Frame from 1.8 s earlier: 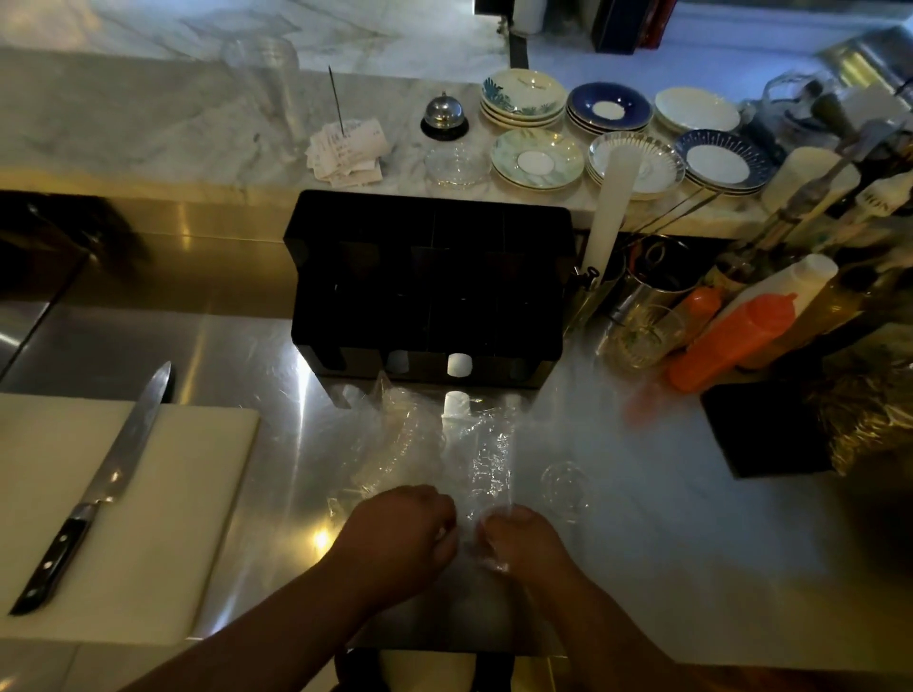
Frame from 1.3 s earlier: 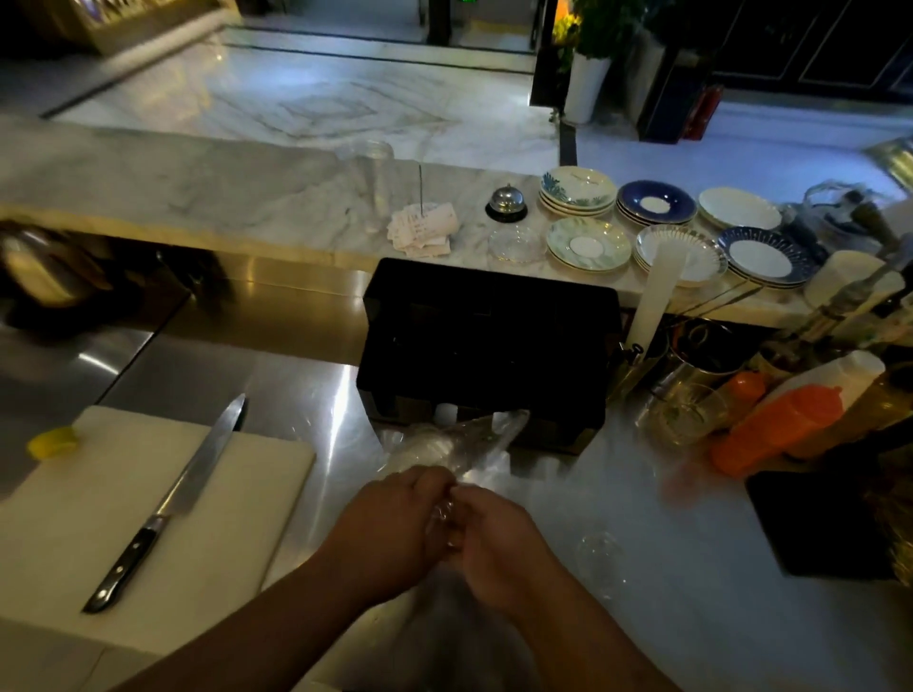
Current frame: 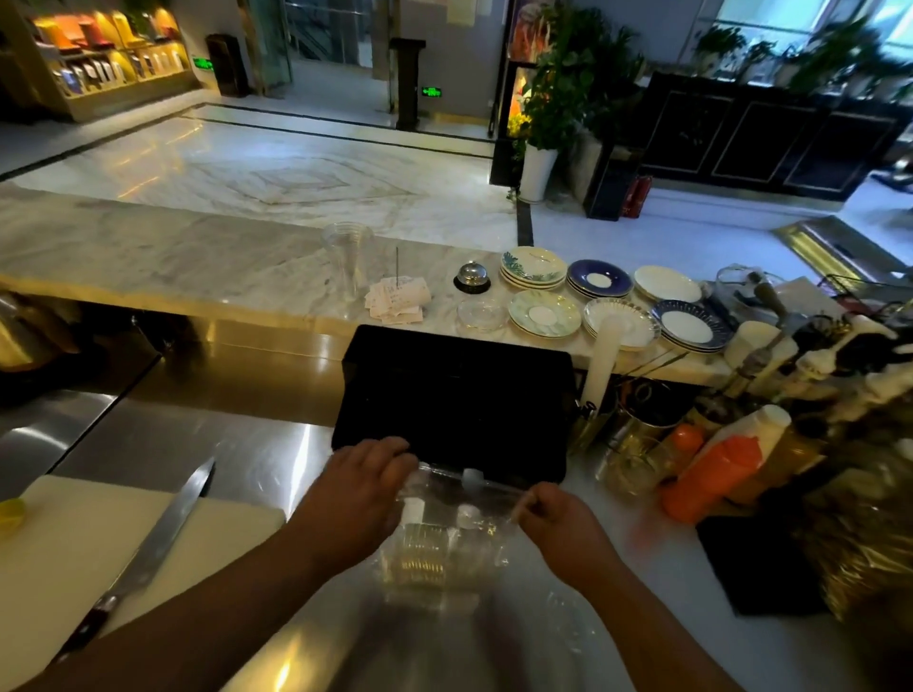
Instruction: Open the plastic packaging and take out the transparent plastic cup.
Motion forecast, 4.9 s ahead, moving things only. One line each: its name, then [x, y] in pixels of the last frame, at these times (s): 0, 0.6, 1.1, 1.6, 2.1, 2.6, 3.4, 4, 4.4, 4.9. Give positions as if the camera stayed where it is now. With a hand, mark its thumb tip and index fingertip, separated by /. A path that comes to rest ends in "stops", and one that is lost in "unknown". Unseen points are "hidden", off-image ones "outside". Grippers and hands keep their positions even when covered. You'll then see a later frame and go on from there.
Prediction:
clear plastic bag: [445, 535] [480, 532] [474, 544] [475, 530] [474, 534] [474, 534] [469, 552] [481, 524] stops
stack of clear plastic cups: [432, 559] [490, 572] [456, 566] [455, 563] [458, 562] [468, 559] [462, 578] [477, 575] stops
left hand: [395, 511]/[407, 469] [494, 528]/[501, 503] [500, 498]/[492, 466] [445, 500]/[445, 481] [455, 483]/[451, 475] [450, 473]/[443, 472] [471, 469]/[471, 490] [427, 458]/[406, 476] [436, 512]/[419, 530] [431, 460]/[416, 471]
right hand: [519, 512]/[521, 520] [528, 521]/[532, 531] [525, 513]/[527, 532] [534, 505]/[538, 531] [535, 507]/[538, 526] [540, 485]/[539, 498] [479, 482]/[474, 501] [537, 493]/[546, 508] [540, 556]/[541, 505] [533, 508]/[549, 521]

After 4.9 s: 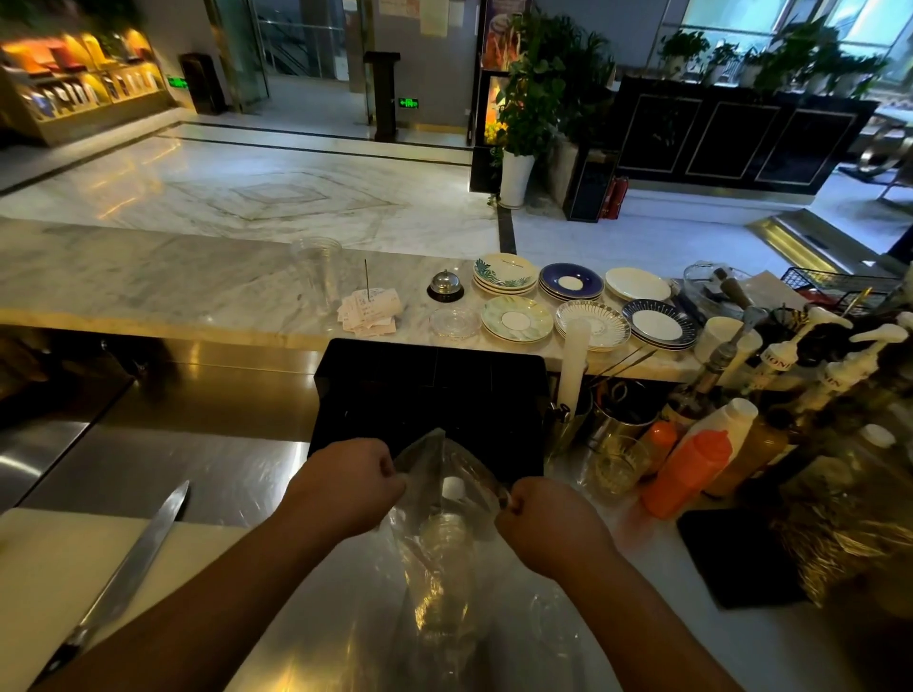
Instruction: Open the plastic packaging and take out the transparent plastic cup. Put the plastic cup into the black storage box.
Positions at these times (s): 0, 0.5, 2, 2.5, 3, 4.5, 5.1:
clear plastic bag: [447, 539] [435, 567] [454, 593] [454, 576] [453, 562] [428, 569] [428, 569]
stack of clear plastic cups: [444, 585] [429, 599] [437, 582] [421, 567] [404, 551] [416, 472] [325, 416]
left hand: [398, 471]/[382, 483] [408, 470]/[397, 486] [423, 482]/[411, 500] [357, 510]/[358, 516] [386, 575]/[397, 576] [430, 506]/[394, 427] [322, 427]/[320, 370]
right hand: [502, 514]/[517, 526] [433, 490]/[438, 500] [430, 540]/[436, 515] unknown

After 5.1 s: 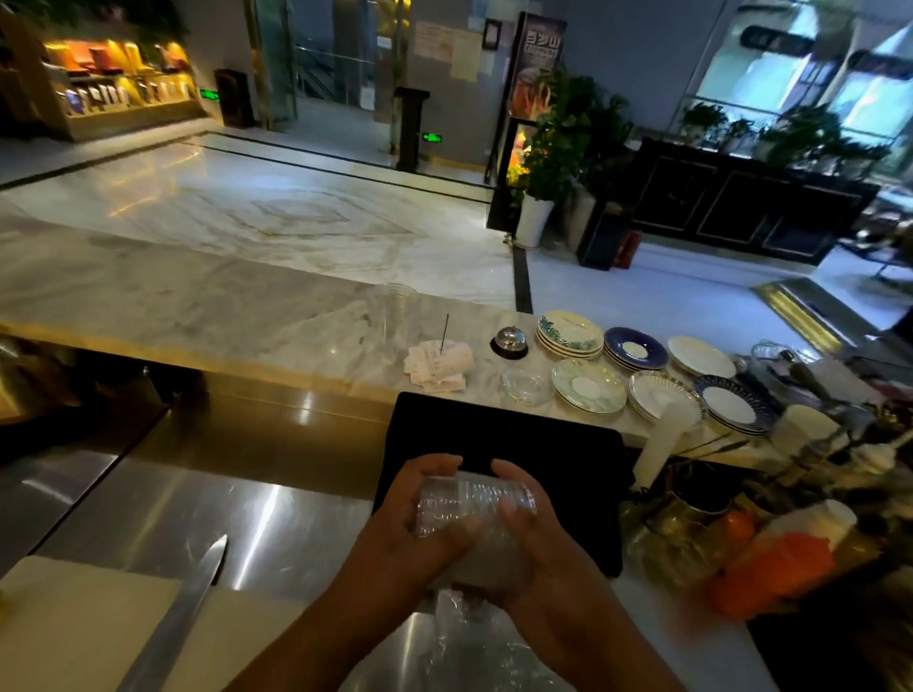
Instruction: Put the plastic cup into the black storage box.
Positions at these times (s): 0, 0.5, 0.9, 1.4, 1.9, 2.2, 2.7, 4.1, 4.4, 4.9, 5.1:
stack of clear plastic cups: [474, 525] [465, 513] [469, 501] [362, 487] [318, 488] [317, 501] [418, 514] [351, 485] [327, 471] [340, 495] [388, 508]
small stack of clear plastic cups: hidden hidden [519, 491] [480, 486] [394, 505] [395, 525] hidden hidden [392, 502] hidden hidden
small stack of clear plastic cups: hidden hidden hidden hidden hidden hidden hidden [424, 519] [412, 485] [399, 504] hidden
left hand: [478, 543]/[459, 465] [490, 559]/[464, 475] [500, 556]/[471, 465] [409, 522]/[377, 462] [358, 529]/[333, 464] [352, 539]/[331, 477] [450, 570]/[422, 477] [392, 531]/[371, 454] [368, 507]/[347, 445] [386, 535]/[362, 466] [430, 550]/[402, 467]
right hand: [498, 498]/[486, 471] [486, 514]/[479, 480] [496, 494]/[484, 467] [449, 496]/[480, 470] [392, 535]/[390, 465] [391, 539]/[399, 472] [437, 497]/[417, 475] [427, 478]/[397, 471] [395, 516]/[409, 443] [401, 521]/[393, 522] [417, 500]/[397, 497]

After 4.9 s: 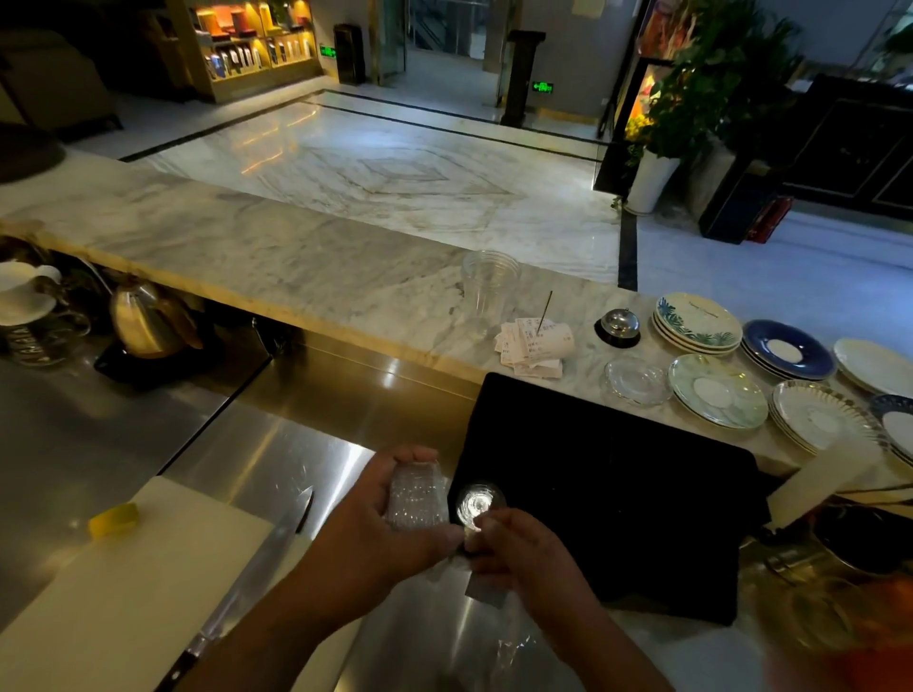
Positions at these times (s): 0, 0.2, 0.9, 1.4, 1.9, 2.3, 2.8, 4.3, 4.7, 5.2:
stack of clear plastic cups: [417, 497] [465, 515] [466, 507] [451, 498] [476, 502] [507, 518] [496, 515] [486, 497] [474, 502] [482, 499]
left hand: [464, 554]/[443, 466] [514, 583]/[488, 474] [499, 573]/[488, 489] [513, 574]/[489, 480] [545, 599]/[516, 467] [547, 627]/[535, 472] [506, 526]/[491, 508] [451, 678]/[436, 607] [449, 678]/[433, 610] [448, 681]/[434, 616]
right hand: [480, 527]/[471, 524] [501, 514]/[478, 502] [543, 524]/[500, 513] [538, 502]/[513, 513] [501, 495]/[481, 510] [488, 546]/[471, 510] [496, 544]/[507, 478] [469, 531]/[488, 454] [466, 533]/[475, 461] [466, 537]/[486, 492]

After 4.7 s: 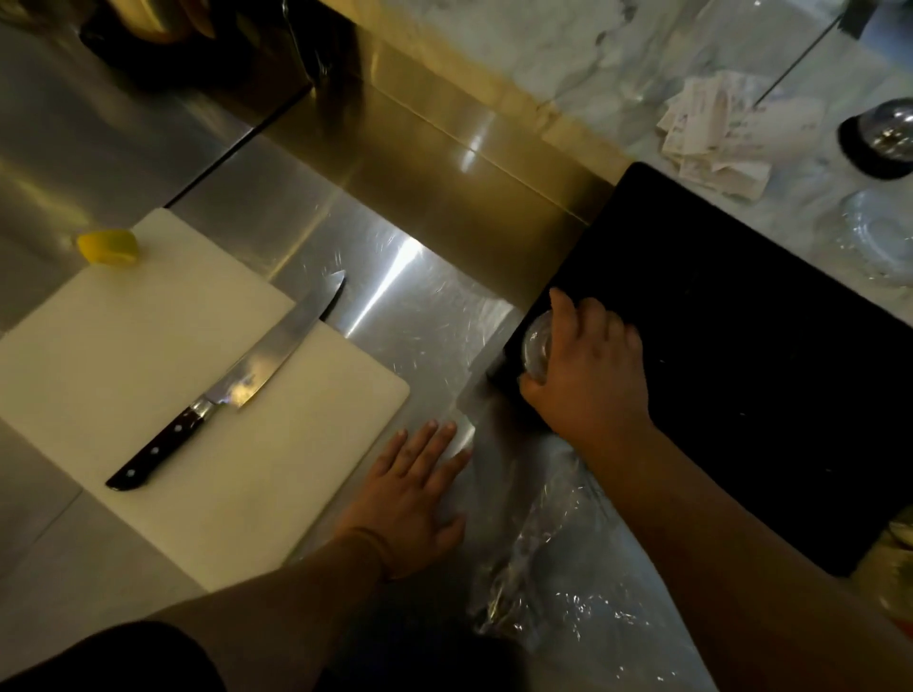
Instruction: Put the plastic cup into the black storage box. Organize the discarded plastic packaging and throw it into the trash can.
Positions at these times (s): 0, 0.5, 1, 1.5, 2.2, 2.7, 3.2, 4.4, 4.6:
single clear plastic lid: hidden hidden hidden hidden outside outside [732, 609] [560, 337] [559, 336]
right hand: [526, 381]/[566, 296] [528, 388]/[569, 341] [555, 380]/[577, 347] [636, 646]/[710, 595] outside outside [681, 623]/[761, 569] [544, 357]/[574, 334] [540, 356]/[571, 330]

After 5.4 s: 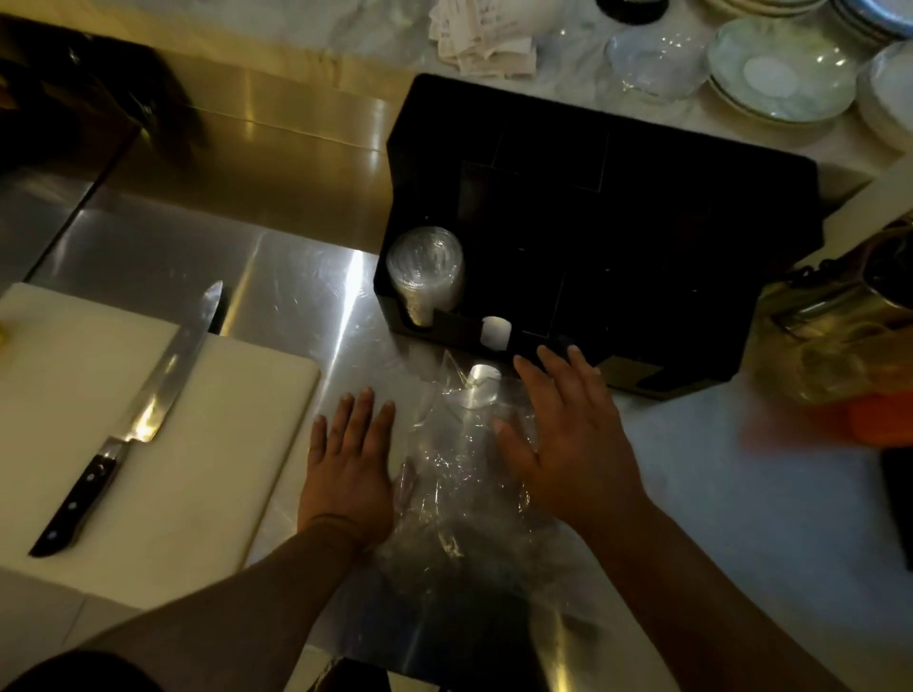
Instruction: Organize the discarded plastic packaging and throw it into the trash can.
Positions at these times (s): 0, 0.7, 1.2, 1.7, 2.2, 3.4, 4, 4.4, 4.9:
clear plastic bag: [474, 485] [474, 485] [582, 548] [595, 549] [687, 599] [670, 590] [634, 567] [673, 600] [825, 544]
left hand: [409, 452]/[383, 401] [395, 446]/[389, 414] [488, 607]/[491, 609] [500, 574]/[494, 527] [581, 620]/[602, 598] [621, 651]/[597, 625] [583, 536]/[559, 552] [627, 536]/[623, 535] [765, 563]/[767, 576]
right hand: [503, 416]/[526, 359] [606, 587]/[653, 534] outside/[536, 657] outside outside outside [762, 685]/outside outside outside

